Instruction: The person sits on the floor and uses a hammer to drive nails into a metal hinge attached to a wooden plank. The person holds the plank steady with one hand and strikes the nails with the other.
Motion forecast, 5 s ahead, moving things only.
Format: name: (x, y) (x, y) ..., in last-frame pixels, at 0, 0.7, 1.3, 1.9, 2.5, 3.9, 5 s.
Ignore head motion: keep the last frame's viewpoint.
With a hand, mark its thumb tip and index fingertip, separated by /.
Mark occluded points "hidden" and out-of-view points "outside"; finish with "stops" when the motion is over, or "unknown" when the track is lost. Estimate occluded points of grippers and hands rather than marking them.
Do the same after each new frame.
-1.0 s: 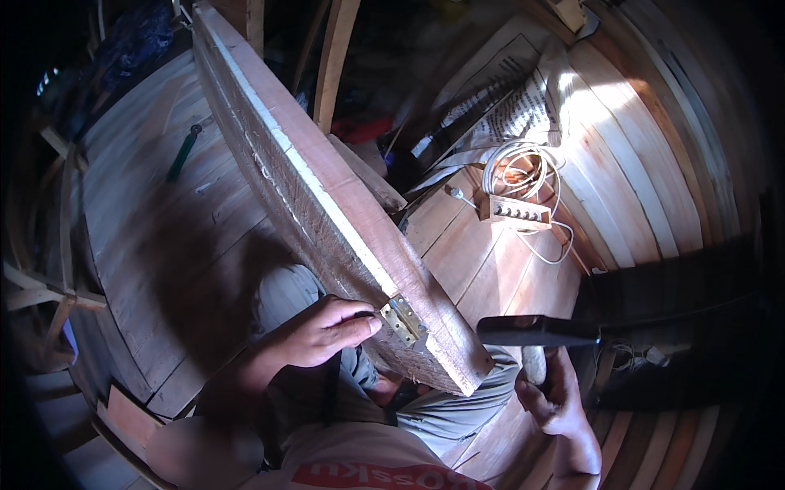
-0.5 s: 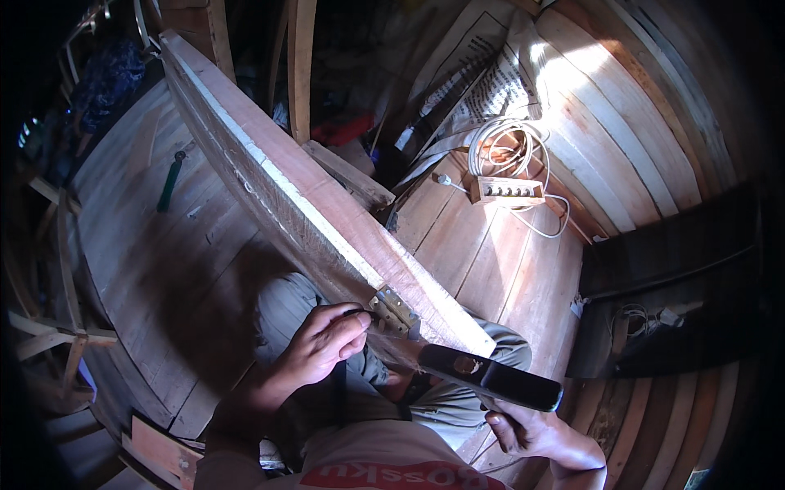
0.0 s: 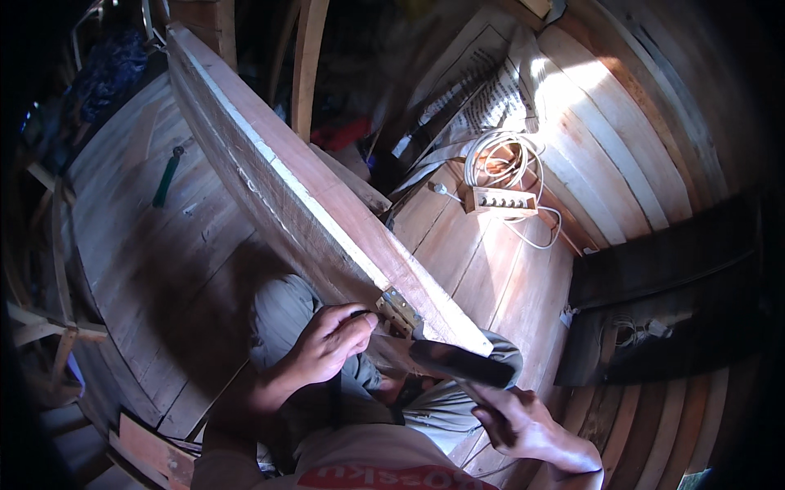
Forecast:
hammer with dark steel head and wooden handle: (469, 369) (521, 377) (459, 362) (448, 362) (485, 354) (460, 360) (491, 355)
brass hinge: (399, 312) (401, 313) (398, 308) (400, 304) (384, 323) (401, 305) (392, 312)
left hand: (373, 318)/(370, 333) (374, 319)/(372, 330) (374, 319)/(367, 332) (371, 322)/(365, 329) (352, 329)/(344, 358) (377, 311)/(370, 329) (367, 315)/(361, 339)
right hand: (479, 412)/(473, 386) (482, 405)/(474, 377) (477, 406)/(473, 384) (473, 404)/(463, 378) (483, 393)/(486, 366) (481, 402)/(474, 380) (487, 398)/(492, 369)

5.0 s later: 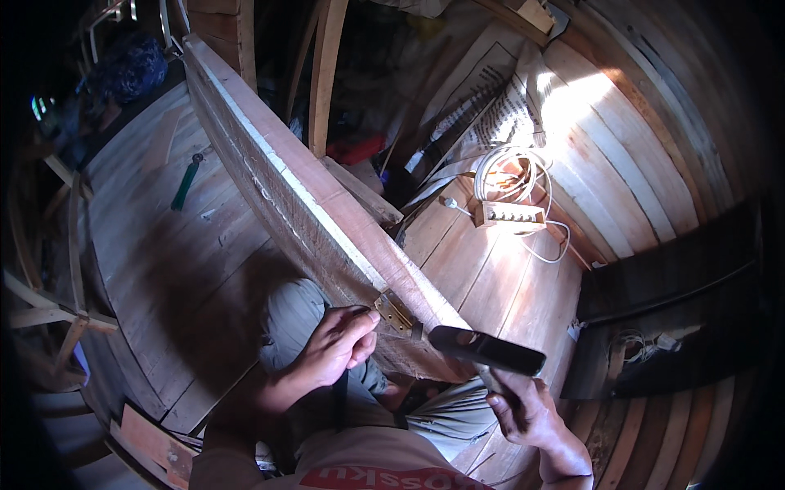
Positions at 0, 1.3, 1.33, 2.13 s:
hammer with dark steel head and wooden handle: (489, 356) (469, 352) (472, 349) (509, 326)
left hand: (373, 315)/(366, 338) (386, 310)/(378, 330) (386, 311)/(379, 331) (375, 306)/(372, 320)
right hand: (485, 399)/(489, 369) (487, 397)/(488, 369) (490, 396)/(492, 369) (503, 363)/(516, 329)

